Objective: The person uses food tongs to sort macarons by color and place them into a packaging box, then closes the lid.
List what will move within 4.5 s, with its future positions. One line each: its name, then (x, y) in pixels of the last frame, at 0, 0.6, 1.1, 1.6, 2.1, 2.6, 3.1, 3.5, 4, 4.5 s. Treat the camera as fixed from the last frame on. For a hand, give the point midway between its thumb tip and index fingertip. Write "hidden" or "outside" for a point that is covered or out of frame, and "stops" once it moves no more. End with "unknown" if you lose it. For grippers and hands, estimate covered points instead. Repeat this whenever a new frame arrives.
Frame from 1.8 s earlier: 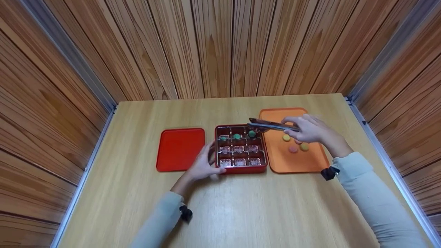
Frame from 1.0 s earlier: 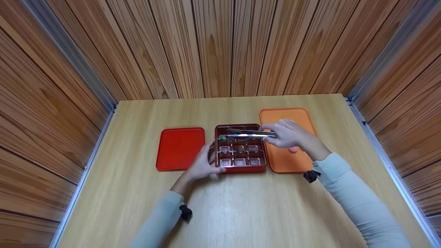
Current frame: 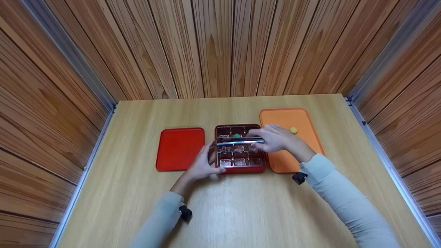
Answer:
metal food tongs: (240, 141) (240, 141) (251, 137) (270, 135) (290, 137) (301, 139) (308, 143) stops
right hand: (254, 141) (253, 141) (264, 139) (284, 139) (302, 141) (315, 144) (320, 148) stops

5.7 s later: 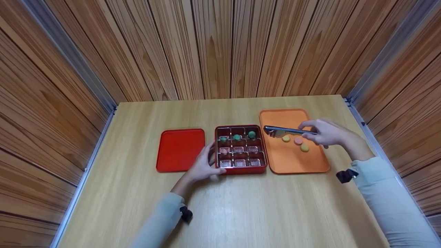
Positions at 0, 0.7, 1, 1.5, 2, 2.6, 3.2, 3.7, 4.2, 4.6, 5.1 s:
metal food tongs: (289, 131) (267, 135) (259, 137) (255, 141) (254, 141) (268, 135) (284, 133) (299, 136) (310, 137) (312, 138) (313, 139)
pink macaron: (274, 134) (251, 139) (242, 142) (239, 146) stops
right hand: (304, 136) (281, 139) (274, 140) (269, 142) (268, 142) (280, 139) (295, 139) (311, 142) (322, 144) (324, 145) (325, 147)

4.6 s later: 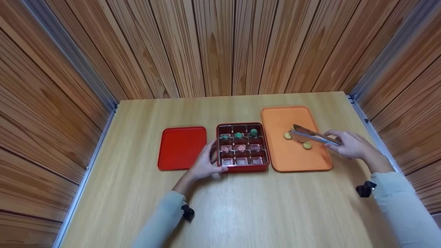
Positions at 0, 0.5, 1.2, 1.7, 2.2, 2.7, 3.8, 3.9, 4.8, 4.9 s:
metal food tongs: (314, 136) (316, 137) (317, 138) (314, 131) (306, 130) (295, 130) (275, 136) stops
pink macaron: (301, 139) (301, 138) (302, 137) (300, 131) (291, 130) (279, 131) (259, 139) (258, 140) (256, 145) (256, 147)
right hand: (327, 143) (328, 144) (328, 145) (326, 139) (318, 136) (308, 136) (289, 140) stops

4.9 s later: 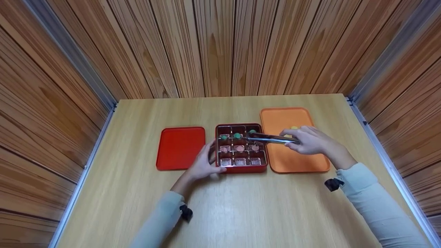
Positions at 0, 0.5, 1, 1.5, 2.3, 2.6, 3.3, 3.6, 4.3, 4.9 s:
metal food tongs: (271, 139) (281, 133) (290, 129) (297, 130) (303, 136) (303, 137) (302, 138) (302, 135) (294, 130) (281, 131)
yellow macaron: (286, 138) (286, 138) (286, 138) (286, 138) (286, 138) (286, 138) (286, 137) (286, 134) (277, 129) (264, 131)
right hand: (287, 143) (294, 138) (305, 135) (310, 135) (315, 142) (315, 143) (314, 144) (313, 142) (305, 136) (293, 136)

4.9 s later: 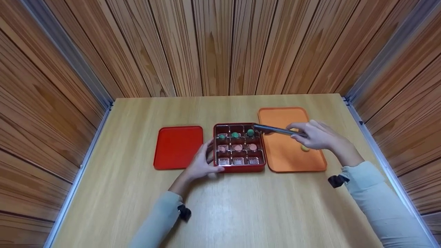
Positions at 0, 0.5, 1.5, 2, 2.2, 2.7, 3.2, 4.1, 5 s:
metal food tongs: (279, 130) (265, 136) (244, 149) (241, 152) (241, 152) (243, 150) (249, 145) (273, 133) (293, 129)
yellow macaron: (263, 130) (247, 138) (226, 154) (223, 158) stops
right hand: (291, 136) (279, 140) (259, 151) (257, 153) (257, 153) (258, 152) (263, 147) (285, 138) (305, 135)

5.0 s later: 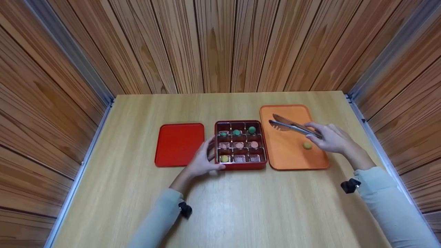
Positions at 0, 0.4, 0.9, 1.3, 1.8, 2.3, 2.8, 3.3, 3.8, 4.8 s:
metal food tongs: (295, 127) (306, 128) (308, 126) (307, 126) (307, 127) (308, 128) (308, 126) (304, 124) (292, 126) (268, 138)
yellow macaron: (294, 127) (294, 127) (294, 127) (294, 127) (293, 125) (294, 126) (294, 124) (288, 122) (276, 125) (250, 139)
right hand: (307, 133) (316, 134) (320, 132) (319, 132) (318, 134) (319, 136) (318, 134) (315, 132) (305, 132) (284, 142)

